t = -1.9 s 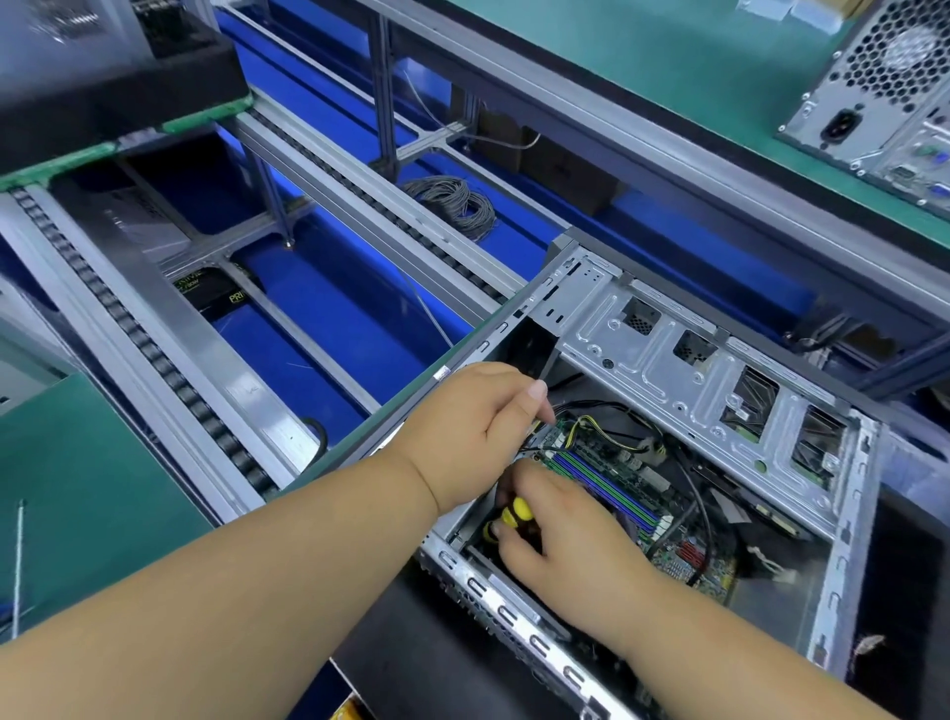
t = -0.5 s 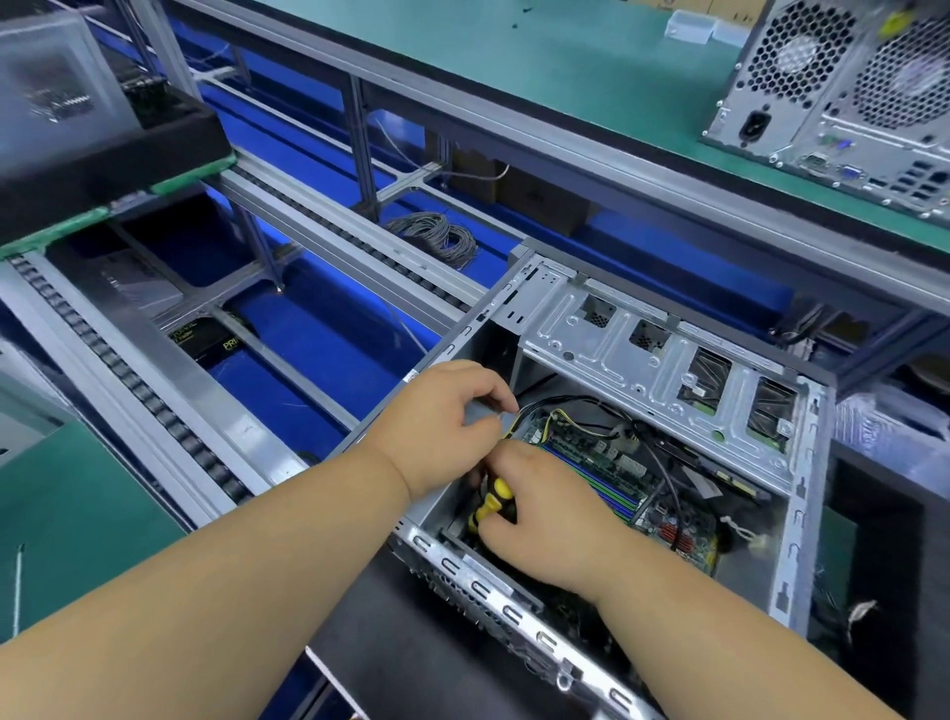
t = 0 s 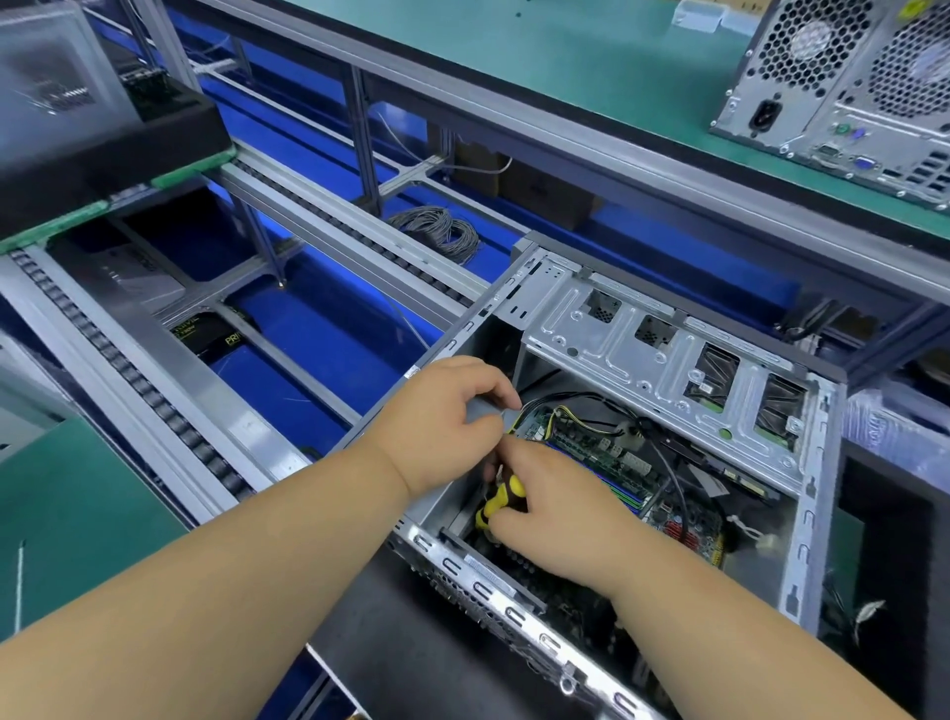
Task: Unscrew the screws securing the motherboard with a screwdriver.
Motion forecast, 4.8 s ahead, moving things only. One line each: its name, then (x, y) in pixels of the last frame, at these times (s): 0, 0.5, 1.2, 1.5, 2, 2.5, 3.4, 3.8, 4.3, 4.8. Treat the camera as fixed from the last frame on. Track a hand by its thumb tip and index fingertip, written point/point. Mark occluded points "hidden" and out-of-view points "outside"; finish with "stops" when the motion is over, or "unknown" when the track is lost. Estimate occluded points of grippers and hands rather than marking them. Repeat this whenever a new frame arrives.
right hand: (496, 514)/(495, 489) (481, 495)/(500, 483) (491, 503)/(490, 477) (479, 493)/(490, 477) (484, 485)/(501, 478) (473, 496)/(494, 489) (496, 523)/(491, 504) (495, 515)/(496, 495) (494, 515)/(493, 497) (448, 511)/(482, 508)

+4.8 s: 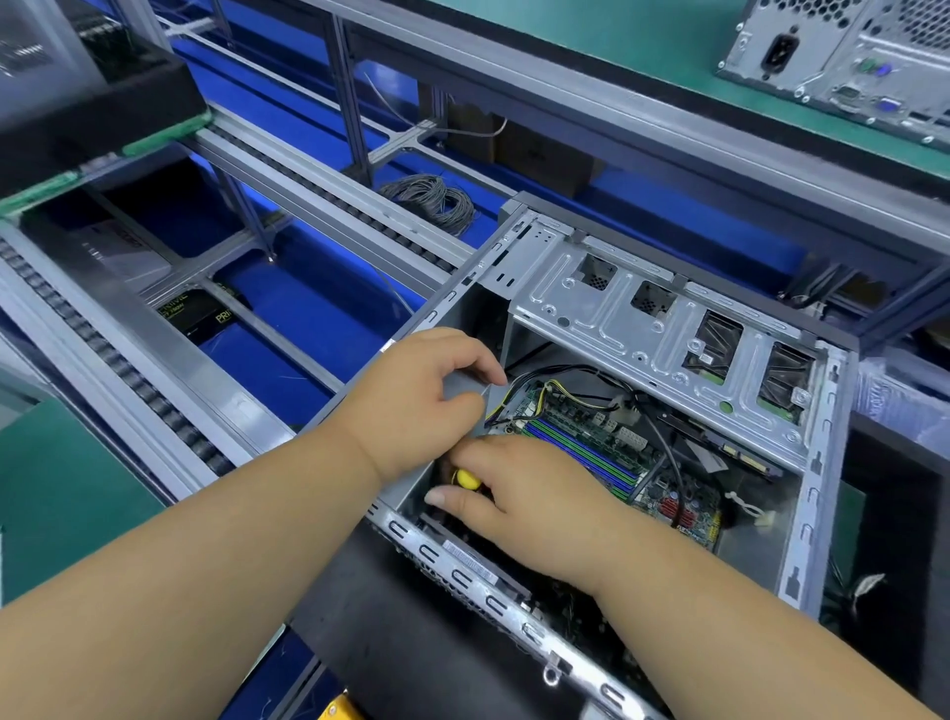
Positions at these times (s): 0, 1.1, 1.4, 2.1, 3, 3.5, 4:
yellow and black screwdriver: (465, 480) (472, 477) (475, 472) (481, 473) (490, 471) (735, 435) outside
left hand: (462, 396)/(505, 381) (462, 388)/(503, 381) (460, 389)/(503, 380) (463, 389)/(504, 382) (461, 389)/(505, 385) (574, 496)/(586, 440) (802, 620)/(767, 637)
right hand: (426, 494)/(462, 491) (469, 491)/(463, 467) (466, 481)/(464, 464) (452, 475)/(472, 468) (482, 445)/(500, 447) (827, 379)/(821, 403) outside

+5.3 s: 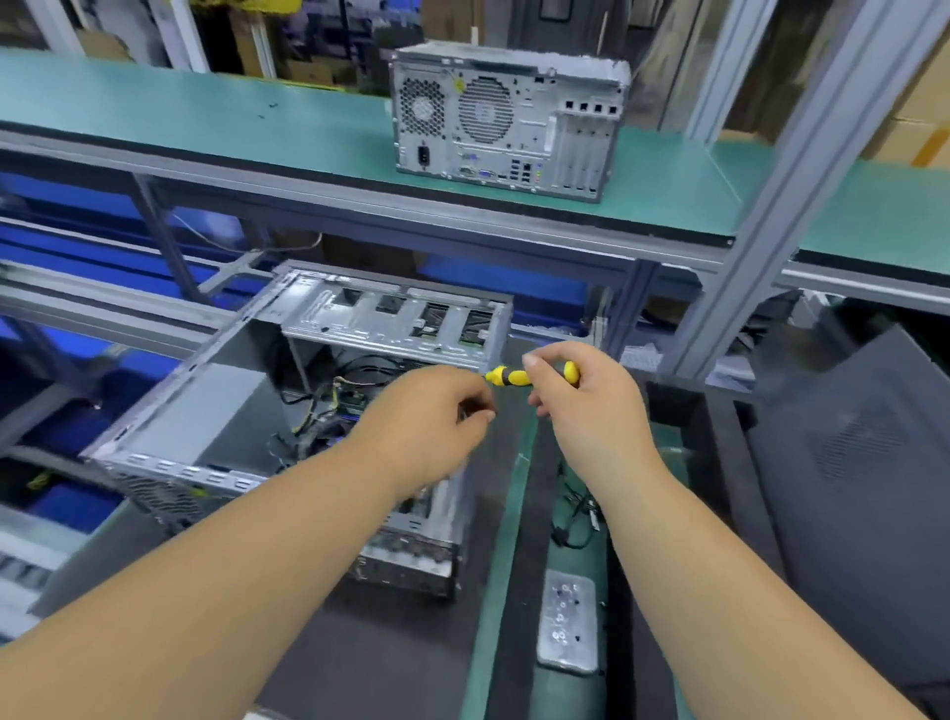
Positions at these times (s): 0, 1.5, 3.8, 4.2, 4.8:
yellow and black screwdriver: (508, 377) (308, 368) (306, 389) (302, 388) (299, 370)
left hand: (486, 411)/(491, 413) (297, 392)/(311, 394) unknown
right hand: (530, 352)/(525, 361) (308, 359)/(314, 362) (292, 370)/(315, 366) (308, 370)/(303, 362) (284, 370)/(301, 360)

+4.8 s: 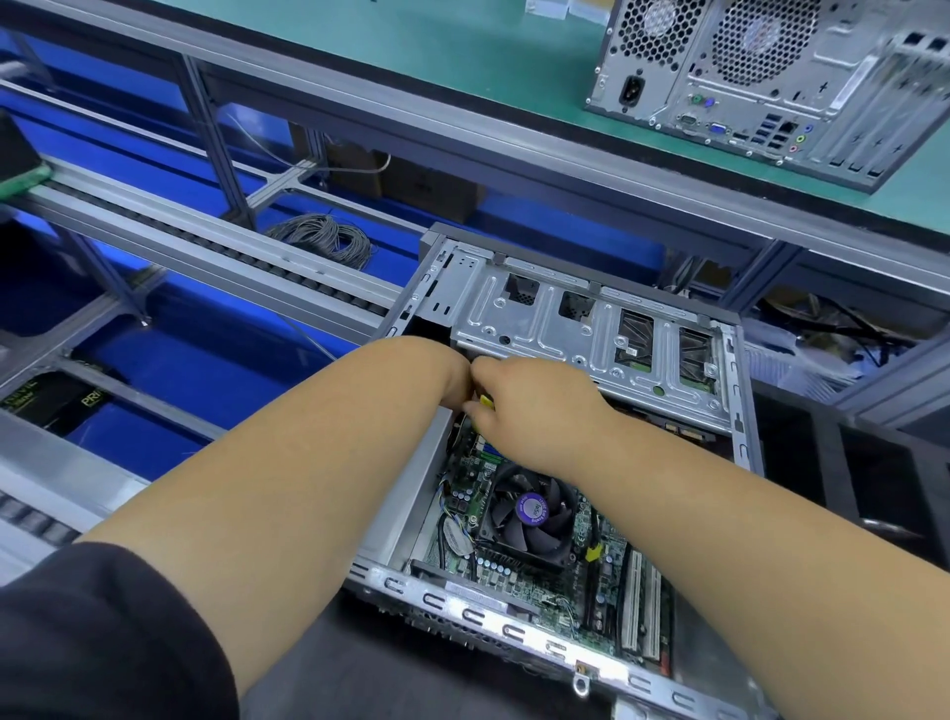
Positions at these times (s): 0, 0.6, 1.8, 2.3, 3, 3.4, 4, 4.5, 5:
right hand: (465, 400)/(489, 391) (475, 391)/(493, 380) (485, 412)/(487, 387) (474, 406)/(497, 394) (488, 414)/(487, 392) (472, 401)/(492, 389) (475, 394)/(496, 388) (481, 415)/(480, 389) (468, 402)/(497, 395)

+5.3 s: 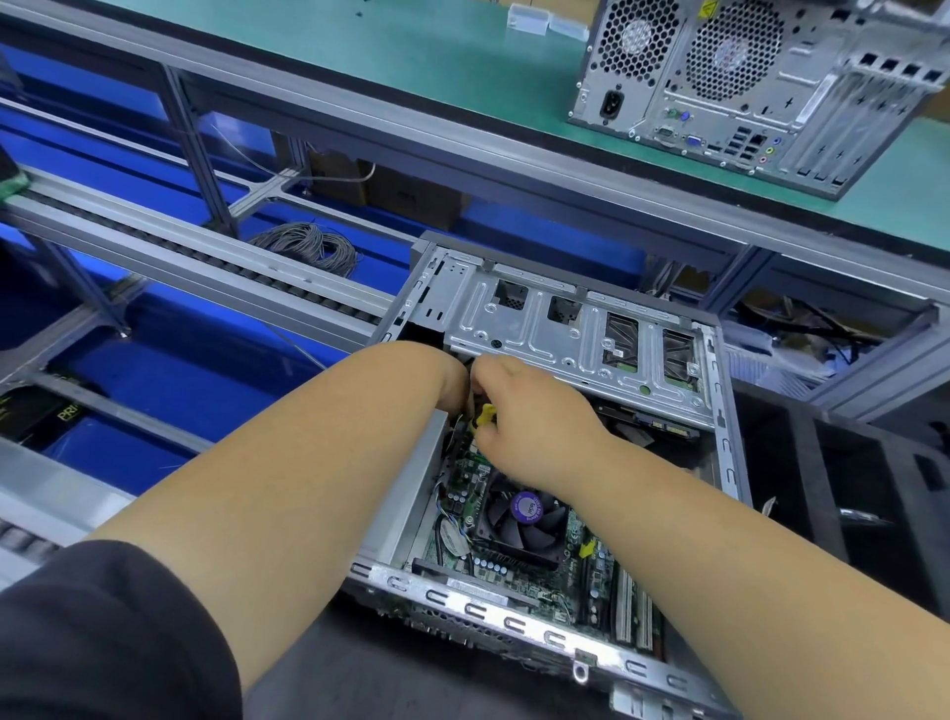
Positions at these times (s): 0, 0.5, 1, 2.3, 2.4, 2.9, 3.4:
yellow and black screwdriver: (485, 416) (480, 423) (503, 411) outside outside outside (600, 425)
left hand: (446, 417)/(440, 414) (446, 420)/(439, 414) (453, 418)/(471, 414) (913, 691)/(860, 670) (907, 670)/(856, 641) (790, 500)/(789, 501) (437, 387)/(449, 395)
right hand: (477, 417)/(483, 394) (473, 399)/(487, 394) (501, 386)/(514, 386) outside outside outside (616, 419)/(617, 407)

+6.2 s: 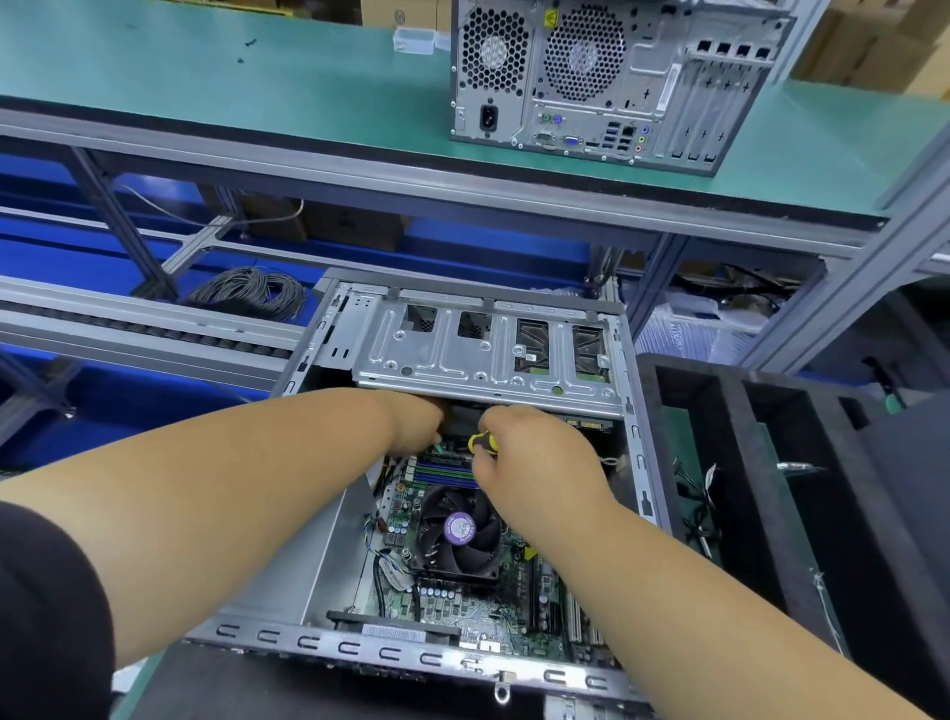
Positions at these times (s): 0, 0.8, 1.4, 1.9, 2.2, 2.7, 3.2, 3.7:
yellow and black screwdriver: (479, 442) (514, 430) (480, 431) (436, 426) (440, 431) (429, 430) (428, 431) (406, 428)
left hand: (434, 440)/(422, 435) (408, 487)/(392, 480) (380, 450)/(376, 436) (388, 461)/(403, 442) (374, 468)/(366, 462) (367, 455)/(375, 438) (372, 454)/(375, 443) (375, 444)/(365, 446)
right hand: (478, 435)/(486, 434) (515, 419)/(524, 422) (481, 432)/(483, 420) (438, 429)/(444, 420) (440, 431)/(445, 414) (428, 428)/(438, 416) (428, 429)/(435, 418) (401, 438)/(433, 424)

